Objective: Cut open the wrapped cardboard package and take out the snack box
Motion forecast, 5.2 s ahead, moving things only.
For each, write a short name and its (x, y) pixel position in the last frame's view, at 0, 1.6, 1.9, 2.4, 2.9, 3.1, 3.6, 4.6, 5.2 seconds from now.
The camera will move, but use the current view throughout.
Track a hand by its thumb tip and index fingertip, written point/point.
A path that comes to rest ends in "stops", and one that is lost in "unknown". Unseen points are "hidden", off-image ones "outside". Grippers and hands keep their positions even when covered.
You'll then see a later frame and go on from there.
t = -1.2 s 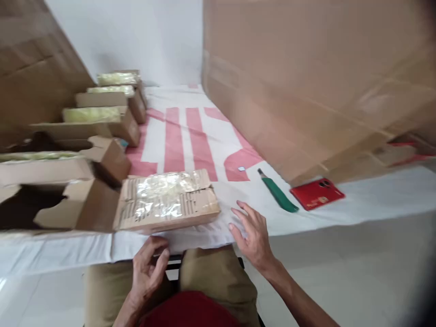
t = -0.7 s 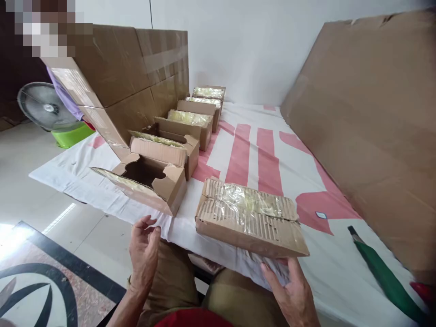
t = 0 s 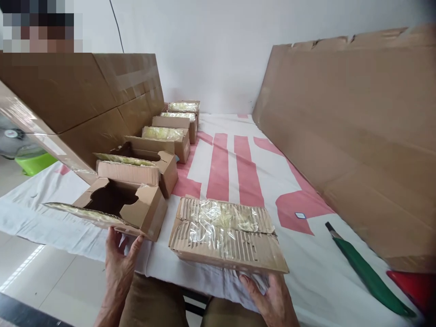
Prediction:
taped cardboard package: (228, 234) (228, 234) (228, 234) (222, 236) (219, 257) (225, 253) (226, 251) (214, 251) (218, 250)
green utility knife: (368, 275) (368, 275) (368, 275) (368, 275) (368, 275) (351, 260) (328, 242) (225, 233) (244, 241)
open cardboard box: (116, 207) (148, 168) (148, 164) (144, 170) stops
open cardboard box: (143, 165) (162, 142) (162, 140) (157, 142) stops
open cardboard box: (162, 143) (175, 127) (174, 125) (171, 127) stops
open cardboard box: (176, 124) (185, 113) (184, 111) (181, 114) stops
open cardboard box: (184, 109) (191, 102) (191, 100) (189, 103) stops
left hand: (143, 233)/(119, 221) (167, 185)/(147, 176) (167, 181)/(148, 173) (161, 243)/(168, 220) (165, 251)/(159, 225) (178, 238)/(170, 215) (184, 232)/(186, 215) (182, 241)/(187, 213) (180, 242)/(187, 215)
right hand: (245, 273)/(250, 259) (247, 270)/(249, 255) (245, 269)/(250, 253) (243, 269)/(249, 259) (300, 280)/(296, 255) (346, 268)/(346, 253) (340, 249)/(314, 230) (223, 236)/(224, 229) (251, 245)/(254, 253)

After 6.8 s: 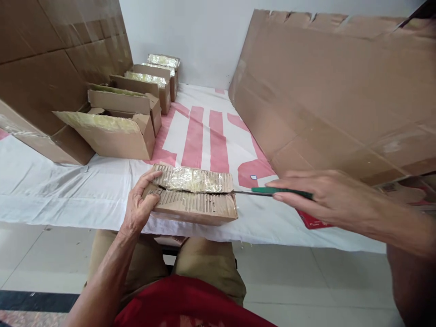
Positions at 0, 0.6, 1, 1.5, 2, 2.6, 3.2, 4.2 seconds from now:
green utility knife: (279, 192) (261, 215) stops
left hand: (159, 195)/(161, 173) (157, 197)/(151, 184) (153, 200)/(145, 184) (155, 196)/(150, 182) (168, 180)/(164, 187) (170, 184)/(168, 187) (170, 184)/(170, 187) (163, 197)/(167, 197)
right hand: (279, 189)/(268, 187) (248, 191)/(244, 183) (202, 183)/(197, 178) (207, 167)/(198, 168) (204, 175)/(200, 176) (200, 169)/(196, 172) (188, 178)/(186, 177) (210, 206)/(204, 202)

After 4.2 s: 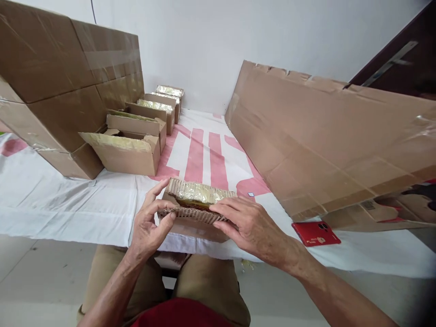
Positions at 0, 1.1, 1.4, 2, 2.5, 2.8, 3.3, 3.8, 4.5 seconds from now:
taped cardboard package: (198, 211) (202, 212) (202, 214) (203, 201) (202, 170) (207, 171) stops
yellow snack box: (194, 205) (195, 196) (198, 196) (279, 176) (277, 183) (243, 196) (191, 140) hidden (113, 169)
left hand: (173, 211)/(176, 211) (164, 237)/(175, 238) (163, 236)/(175, 235) (183, 214)/(175, 205) (185, 180)/(173, 163) (190, 205)/(186, 181) (139, 162)/(129, 146) (96, 67)/(84, 60) (104, 180)/(106, 177)
right hand: (216, 219)/(210, 215) (206, 206)/(202, 194) (211, 203)/(207, 190) (302, 187)/(310, 174) (304, 191)/(303, 174) (258, 187)/(248, 168) (245, 163)/(243, 139) (262, 91)/(261, 64) (146, 183)/(142, 172)

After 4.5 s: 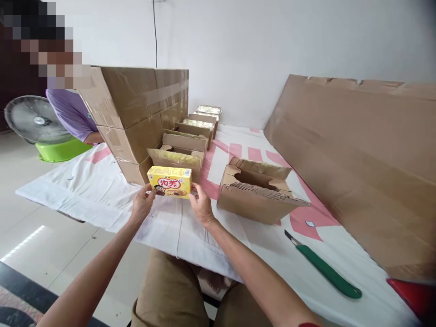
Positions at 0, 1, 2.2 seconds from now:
taped cardboard package: (258, 193) (258, 193) (161, 198)
yellow snack box: (170, 183) (180, 177) (180, 177)
left hand: (157, 190)/(157, 188) (191, 212)/(187, 199) (135, 198)/(132, 197)
right hand: (190, 197)/(188, 186) (255, 251)/(247, 251) (191, 222)/(190, 205)

